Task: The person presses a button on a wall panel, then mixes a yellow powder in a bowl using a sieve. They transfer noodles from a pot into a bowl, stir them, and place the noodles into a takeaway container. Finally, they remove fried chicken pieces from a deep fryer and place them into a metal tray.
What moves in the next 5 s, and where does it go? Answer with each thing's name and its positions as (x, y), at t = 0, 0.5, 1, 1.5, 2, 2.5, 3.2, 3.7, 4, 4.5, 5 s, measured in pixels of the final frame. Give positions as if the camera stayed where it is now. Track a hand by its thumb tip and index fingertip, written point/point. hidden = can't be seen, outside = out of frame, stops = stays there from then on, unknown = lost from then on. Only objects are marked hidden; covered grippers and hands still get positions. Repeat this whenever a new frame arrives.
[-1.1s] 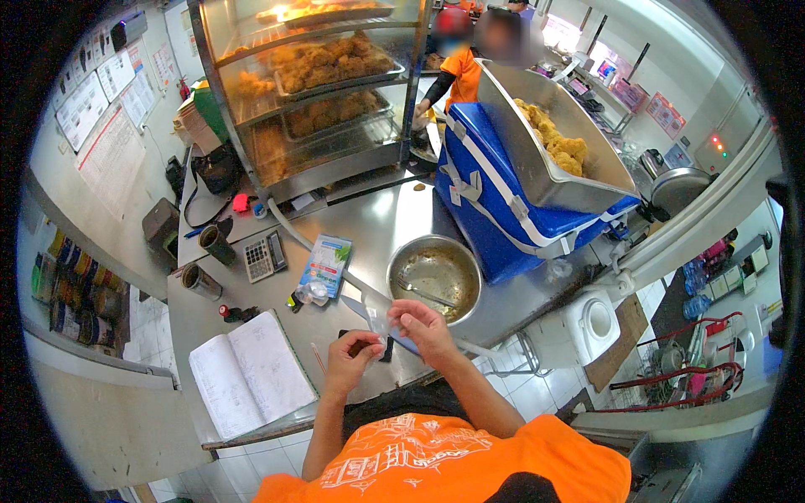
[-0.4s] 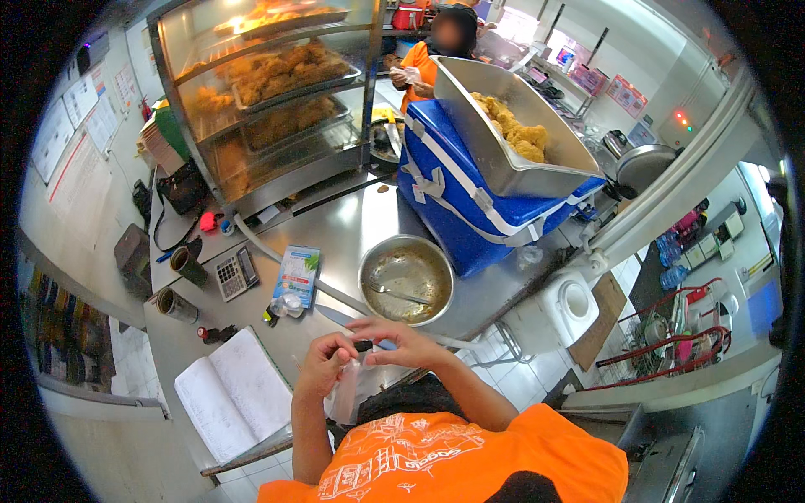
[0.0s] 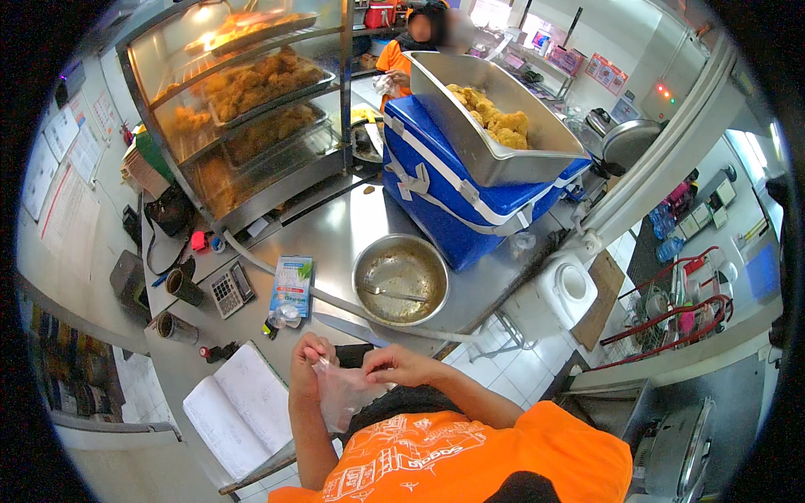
clear plastic bag: (342, 392) (380, 333) (367, 320) (347, 333) (345, 331) (362, 347) (368, 314) (378, 293) (323, 355) (284, 359) (284, 359)
left hand: (298, 353)/(321, 348) (348, 347)/(348, 344) (326, 353)/(326, 351) (343, 353)/(342, 349) (353, 351)/(351, 350) (358, 343)/(350, 349) (379, 346)/(375, 342) (389, 352)/(384, 342) (288, 368)/(286, 367) (318, 396)/(309, 382) (364, 475)/(368, 468)
right hand: (370, 385)/(363, 378) (408, 317)/(411, 307) (391, 323)/(388, 314) (354, 373)/(349, 364) (360, 364)/(357, 360) (390, 344)/(383, 338) (385, 339)/(384, 328) (386, 325)/(375, 319) (366, 373)/(352, 368) (376, 380)/(373, 375) (349, 433)/(347, 430)

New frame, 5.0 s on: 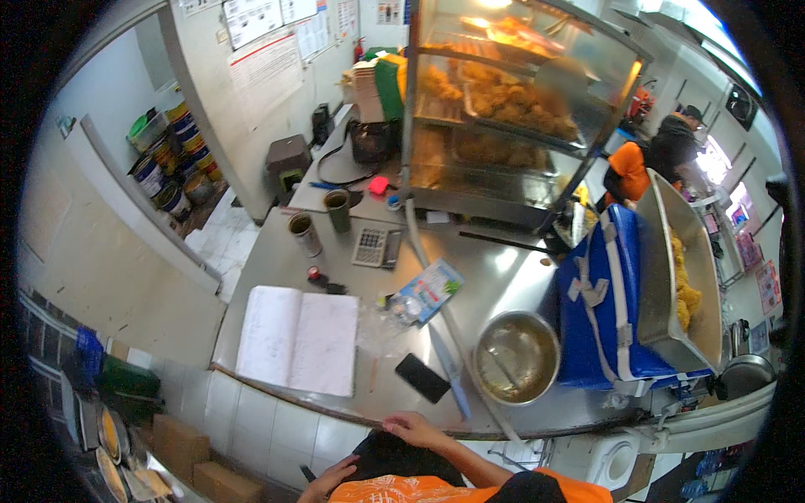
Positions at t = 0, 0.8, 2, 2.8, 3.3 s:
left hand: (356, 462)/(362, 459) (178, 445)/(183, 444) (195, 414)/(209, 424) (311, 436)/(321, 434) outside
right hand: (387, 427)/(385, 422) (204, 465)/(201, 455) (279, 426)/(286, 428) (322, 491)/(324, 493) (375, 486)/(373, 486)

